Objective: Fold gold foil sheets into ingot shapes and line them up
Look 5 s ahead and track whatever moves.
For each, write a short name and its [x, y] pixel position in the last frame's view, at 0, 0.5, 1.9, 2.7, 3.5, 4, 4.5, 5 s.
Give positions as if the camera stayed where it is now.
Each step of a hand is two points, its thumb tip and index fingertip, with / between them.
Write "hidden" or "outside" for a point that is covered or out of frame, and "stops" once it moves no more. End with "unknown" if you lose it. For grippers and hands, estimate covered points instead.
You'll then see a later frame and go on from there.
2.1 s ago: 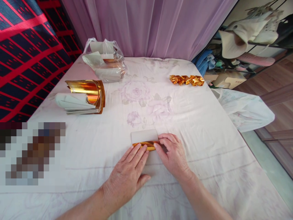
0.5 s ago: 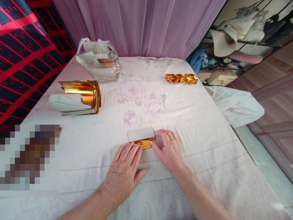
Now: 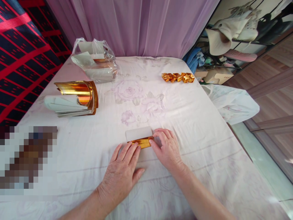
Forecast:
left hand: [144, 166]/[141, 148] [143, 166]/[141, 148] [144, 166]/[143, 148] [146, 166]/[145, 147] [136, 167]/[137, 152] [130, 167]/[133, 153] [129, 163]/[131, 154] [128, 161]/[129, 154]
right hand: [152, 139]/[152, 137] [151, 141]/[149, 140] [154, 144]/[145, 141] [149, 143]/[144, 143] [149, 142]/[145, 144] [149, 142]/[144, 145] [139, 146]/[143, 145] [146, 142]/[145, 141]

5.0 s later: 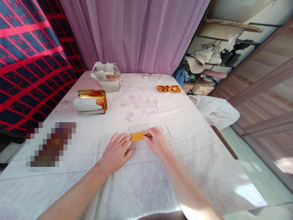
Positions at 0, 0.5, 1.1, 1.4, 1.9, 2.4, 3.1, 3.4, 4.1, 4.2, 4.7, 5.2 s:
left hand: [131, 149]/[132, 144] [132, 148]/[135, 141] [136, 148]/[138, 141] [138, 150]/[139, 140] [137, 150]/[139, 141] [137, 150]/[138, 142] [134, 147]/[137, 140] [133, 145]/[136, 141] [133, 143]/[136, 139] [133, 143]/[135, 140] [134, 139]/[135, 140] [133, 139]/[135, 139]
right hand: [145, 136]/[144, 135] [151, 138]/[145, 133] [146, 141]/[146, 131] [142, 145]/[141, 133] [150, 141]/[149, 129] [143, 148]/[139, 138] [149, 139]/[147, 131] [143, 142]/[138, 141] [139, 140]/[138, 138] [140, 139]/[138, 138] [139, 140]/[137, 139] [140, 139]/[138, 141]

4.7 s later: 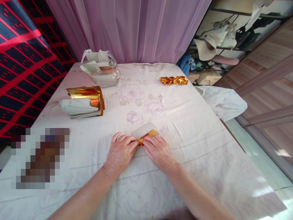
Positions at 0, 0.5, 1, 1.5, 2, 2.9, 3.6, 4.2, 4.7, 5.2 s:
left hand: [138, 144]/[140, 144] [137, 144]/[139, 143] [136, 144]/[138, 142] [134, 149]/[141, 143] [134, 148]/[141, 142] [134, 147]/[141, 142] [134, 148]/[140, 142] [137, 150]/[141, 142] stops

